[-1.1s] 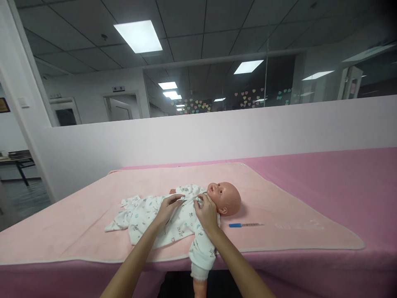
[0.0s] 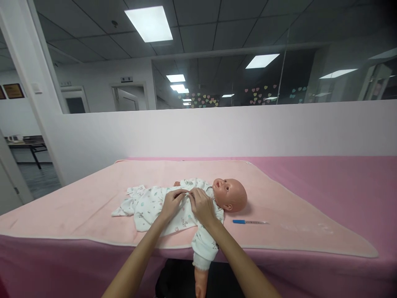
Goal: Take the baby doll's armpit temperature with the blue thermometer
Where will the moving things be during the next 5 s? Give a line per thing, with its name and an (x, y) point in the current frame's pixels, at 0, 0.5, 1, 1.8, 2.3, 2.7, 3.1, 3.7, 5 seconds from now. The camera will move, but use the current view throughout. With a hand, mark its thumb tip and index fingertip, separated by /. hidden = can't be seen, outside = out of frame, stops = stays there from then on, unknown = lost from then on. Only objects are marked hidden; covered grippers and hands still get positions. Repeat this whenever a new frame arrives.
left hand: (184, 193)/(190, 191) (188, 199)/(190, 194) (188, 199)/(190, 199) (187, 199)/(190, 199) (170, 203)/(175, 200) (167, 203)/(174, 200) (173, 205)/(178, 201) (175, 207)/(177, 204) (172, 206)/(172, 210)
right hand: (191, 195)/(189, 197) (195, 196)/(190, 197) (195, 196)/(190, 196) (195, 195)/(190, 196) (197, 195)/(192, 195) (177, 207)/(176, 205) (179, 203)/(178, 205) (180, 202)/(178, 204) (186, 200)/(184, 203)

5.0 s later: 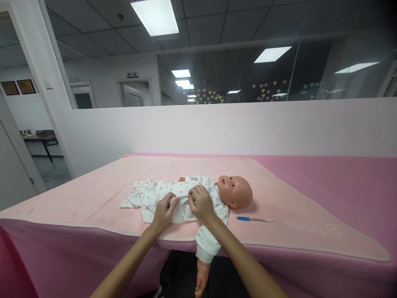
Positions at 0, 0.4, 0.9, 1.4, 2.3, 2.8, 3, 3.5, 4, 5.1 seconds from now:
blue-capped thermometer: (254, 219) (254, 219) (254, 219) (254, 219) (264, 213) (256, 216) (278, 153) (220, 199) (262, 152) hidden
left hand: (178, 200)/(177, 204) (180, 201)/(184, 197) (183, 203)/(187, 204) (178, 197)/(180, 201) stops
right hand: (191, 195)/(189, 198) (189, 195)/(187, 197) (193, 190)/(191, 192) (265, 216)/(259, 208) (258, 206)/(262, 218) (247, 205)/(254, 219) (258, 159)/(247, 176) (218, 186)/(224, 202) (230, 160)/(217, 182) unknown

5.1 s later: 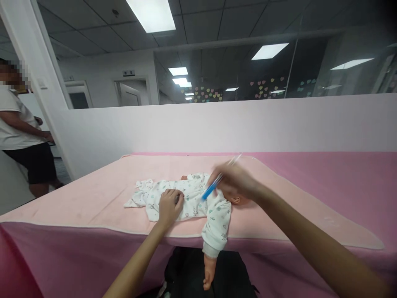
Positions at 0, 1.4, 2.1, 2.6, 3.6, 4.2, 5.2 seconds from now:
blue-capped thermometer: hidden (248, 209) (250, 216) stops
left hand: (182, 196)/(183, 200) (181, 196)/(183, 200) (212, 190)/(214, 187) (211, 191)/(213, 189) (212, 190)/(213, 186) (211, 188)/(211, 187) (199, 193)/(202, 191)

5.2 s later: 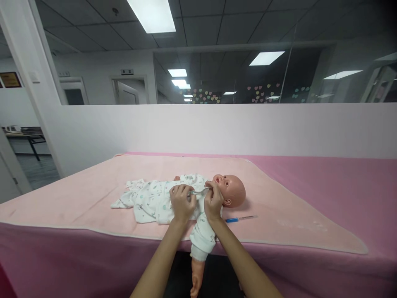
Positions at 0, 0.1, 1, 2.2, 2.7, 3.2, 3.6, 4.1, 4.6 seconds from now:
left hand: (190, 194)/(194, 192) (191, 195)/(194, 194) (192, 188)/(192, 190) (175, 196)/(177, 197) (174, 195)/(177, 194) (177, 196)/(179, 195) (176, 194)/(179, 193) (175, 198)/(180, 197) (170, 197)/(177, 190)
right hand: (212, 190)/(206, 183) (211, 191)/(205, 182) (199, 190)/(198, 193) (201, 189)/(199, 193) (200, 189)/(199, 193) (201, 189)/(199, 193) (200, 189)/(199, 193) (200, 190)/(199, 193) (205, 193)/(199, 190)

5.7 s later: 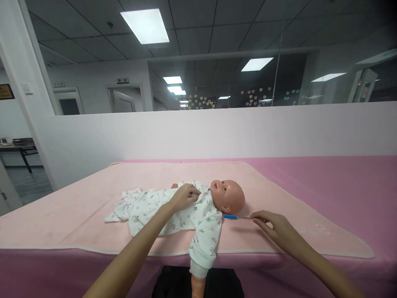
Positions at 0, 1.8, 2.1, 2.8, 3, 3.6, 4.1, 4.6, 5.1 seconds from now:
left hand: (197, 197)/(203, 197) (160, 194)/(168, 194) (192, 182)/(188, 179) (189, 182)/(184, 190) stops

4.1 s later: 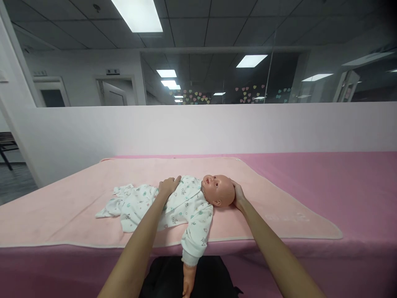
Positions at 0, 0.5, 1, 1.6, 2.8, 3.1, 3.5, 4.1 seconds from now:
blue-capped thermometer: hidden hidden hidden hidden hidden hidden (172, 156) (186, 167)
right hand: (229, 178)/(220, 181) (227, 179)/(217, 180) (227, 180)/(221, 182) (227, 178)/(216, 179) (192, 183)/(191, 183) (192, 179)/(190, 181) (195, 155)/(191, 168) (205, 169)/(202, 180)

